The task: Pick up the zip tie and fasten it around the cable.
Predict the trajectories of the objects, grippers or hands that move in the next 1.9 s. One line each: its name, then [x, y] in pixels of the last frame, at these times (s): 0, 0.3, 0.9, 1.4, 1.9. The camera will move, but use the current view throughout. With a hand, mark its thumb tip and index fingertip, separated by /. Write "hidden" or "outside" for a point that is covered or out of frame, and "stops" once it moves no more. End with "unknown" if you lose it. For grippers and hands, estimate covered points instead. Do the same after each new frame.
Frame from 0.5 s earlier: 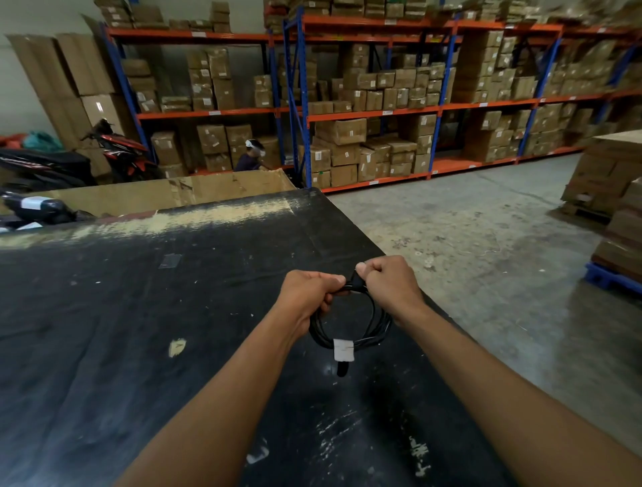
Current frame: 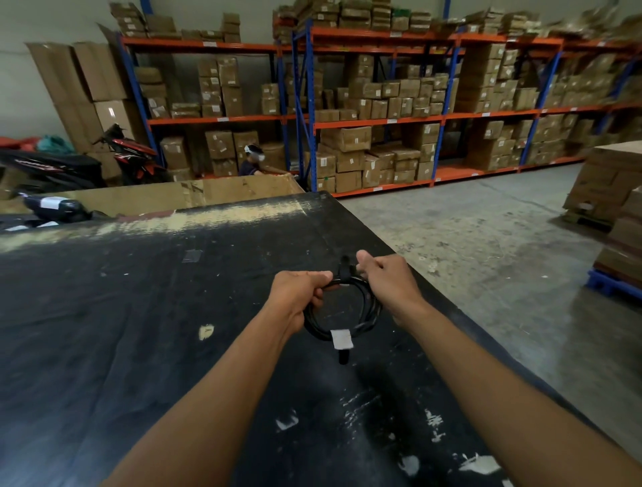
coiled black cable with white label and ties: [342, 309] [302, 303] [239, 287] [234, 278] [228, 286]
left hand: [331, 278]/[332, 281] [282, 274]/[288, 276] [214, 278]/[211, 289] [203, 283]/[205, 282] [204, 291]/[204, 285]
right hand: [359, 250]/[359, 280] [324, 277]/[317, 293] [266, 263]/[262, 278] [253, 271]/[253, 270] [250, 278]/[248, 279]

